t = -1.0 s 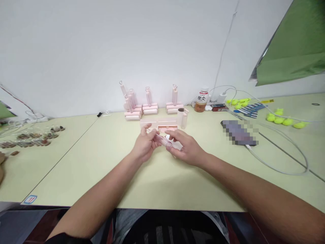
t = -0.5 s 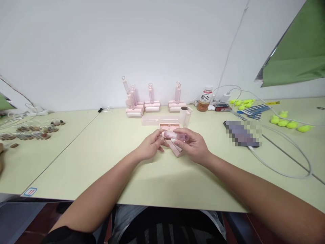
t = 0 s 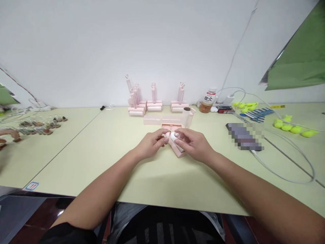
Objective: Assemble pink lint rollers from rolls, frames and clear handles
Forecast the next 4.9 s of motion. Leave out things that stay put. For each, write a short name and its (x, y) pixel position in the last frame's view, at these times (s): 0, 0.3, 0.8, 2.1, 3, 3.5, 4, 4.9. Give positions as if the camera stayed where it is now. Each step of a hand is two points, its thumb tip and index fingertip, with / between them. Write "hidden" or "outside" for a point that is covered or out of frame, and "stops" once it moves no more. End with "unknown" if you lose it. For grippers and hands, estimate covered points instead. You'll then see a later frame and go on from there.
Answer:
pink roller head with white roll: (177, 146) (177, 146) (177, 146) (177, 146) (177, 145) (180, 132) (179, 133) (176, 136)
clear roller handle: (173, 136) (175, 142) (178, 149) (180, 146) (169, 139) (167, 137) (168, 137) (166, 140)
pink handle cap with loop: (167, 136) (168, 141) (170, 148) (171, 145) hidden hidden hidden hidden
left hand: (168, 139)/(171, 133) (170, 143)/(173, 141) (172, 151)/(166, 155) (174, 147)/(167, 152) (170, 143)/(170, 139) (169, 143)/(164, 140) (168, 142)/(166, 139) (167, 144)/(163, 144)
right hand: (176, 139)/(174, 135) (174, 145)/(176, 148) (179, 152)/(180, 155) (176, 149)/(177, 146) (173, 143)/(175, 131) (181, 132)/(178, 129) (181, 134)/(177, 128) (175, 142)/(174, 129)

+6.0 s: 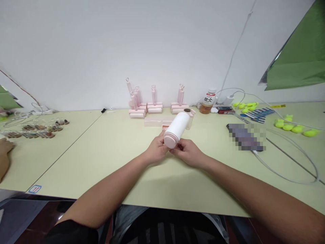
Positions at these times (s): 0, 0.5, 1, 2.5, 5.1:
pink roller head with white roll: (176, 129) (176, 129) (159, 129) (172, 124) hidden
clear roller handle: (170, 148) (173, 146) (172, 142) (181, 133) hidden
translucent pink roller cover: (153, 122) (155, 122) (154, 115) hidden hidden
left hand: (177, 144)/(178, 141) (153, 127)/(153, 118) (150, 116)/(154, 112) (168, 128)/(170, 127) unknown
right hand: (170, 149)/(172, 151) (170, 149)/(174, 150) (169, 151)/(179, 152) (180, 139)/(182, 150) (166, 152)/(166, 153)

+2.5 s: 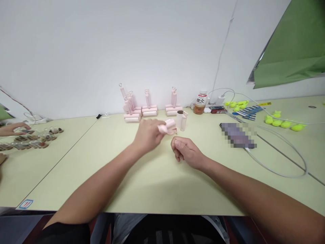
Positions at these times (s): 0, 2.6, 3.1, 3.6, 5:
white adhesive roll: (179, 119) (179, 119) (179, 119) (179, 119) (165, 127)
right hand: (174, 141)/(177, 152) (163, 155)/(163, 156) (162, 155)/(162, 156) (163, 153)/(163, 155) (173, 126)/(176, 130)

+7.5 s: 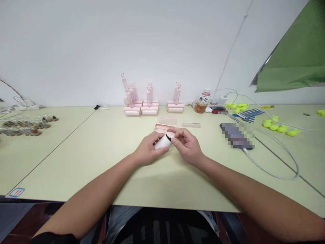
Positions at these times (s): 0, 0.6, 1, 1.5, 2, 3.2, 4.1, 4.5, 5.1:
white adhesive roll: (163, 142) (163, 142) (161, 139) (143, 128) (147, 129) (148, 130) (158, 135) (157, 135) (156, 130)
round pink end cap: hidden hidden hidden hidden hidden (166, 140) (168, 137) (167, 136) (166, 127)
left hand: (168, 149)/(169, 138) (168, 148)/(168, 138) (166, 145)/(166, 136) (144, 122)/(139, 117) (140, 122)/(138, 124) (139, 124)/(141, 125) (149, 128)/(149, 133) (149, 126)/(149, 132) (146, 126)/(152, 131)
right hand: (172, 139)/(175, 140) (170, 141)/(172, 141) (165, 150)/(165, 126) (160, 146)/(158, 135) (164, 142)/(162, 134) (166, 144)/(163, 141) (167, 139)/(169, 135) (166, 140)/(170, 132) (168, 137)/(170, 122)

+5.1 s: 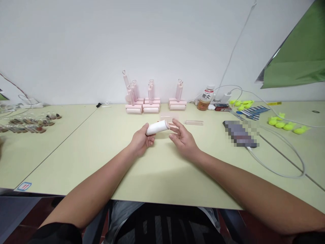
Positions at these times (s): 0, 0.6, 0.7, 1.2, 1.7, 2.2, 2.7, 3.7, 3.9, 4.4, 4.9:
white adhesive roll: (157, 127) (164, 134) (163, 136) (151, 129) (147, 131) (162, 140) (164, 142) (164, 144) (164, 144) (161, 141) (153, 132)
pink roller frame: (171, 125) (171, 125) (171, 125) (167, 125) (174, 128) (170, 151) (168, 152) (169, 150) (169, 149) (166, 144) (157, 135)
left hand: (148, 123)/(153, 129) (164, 132)/(164, 131) (166, 136)/(160, 125) (157, 129)/(150, 120) (151, 127)/(148, 122) (167, 140)/(163, 131) (169, 143)/(168, 134) (169, 151)/(176, 141) (168, 151)/(175, 141) (166, 147)/(170, 134) (157, 129)/(155, 121)
right hand: (170, 134)/(172, 119) (169, 140)/(168, 121) (167, 141)/(166, 122) (176, 134)/(172, 126) (184, 120)/(184, 115) (173, 131)/(171, 131) (170, 132)/(170, 137) (170, 139)/(164, 147) (169, 139)/(164, 146) (167, 138)/(168, 138) (189, 125)/(189, 118)

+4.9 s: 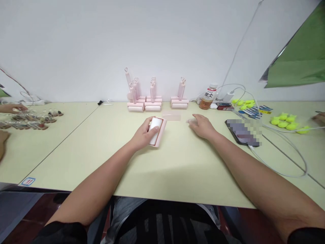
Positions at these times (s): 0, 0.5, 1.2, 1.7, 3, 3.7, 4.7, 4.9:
white adhesive roll: (155, 130) (152, 129) (154, 131) (154, 131) (136, 119) (145, 125) (149, 128) (150, 128)
pink roller frame: (160, 133) (158, 130) (160, 132) (161, 133) (143, 120) (150, 126) (155, 131) (155, 130)
clear roller handle: (193, 121) (178, 131) (175, 135) (175, 136) (157, 119) (164, 127) (172, 134) (172, 134)
pink handle cap with loop: hidden hidden hidden hidden (156, 131) (178, 131) (189, 139) (191, 139)
left hand: (159, 126)/(157, 119) (159, 127)/(157, 122) (161, 129)/(161, 122) (162, 130)/(159, 124) (144, 117)/(139, 115) (151, 123)/(147, 119) (158, 127)/(155, 121) (158, 127)/(153, 121)
right hand: (191, 123)/(190, 117) (176, 134)/(173, 129) (175, 138)/(170, 134) (174, 138)/(169, 134) (152, 133)/(155, 127) (175, 137)/(174, 134) (187, 122)/(175, 129) (189, 119)/(178, 130)

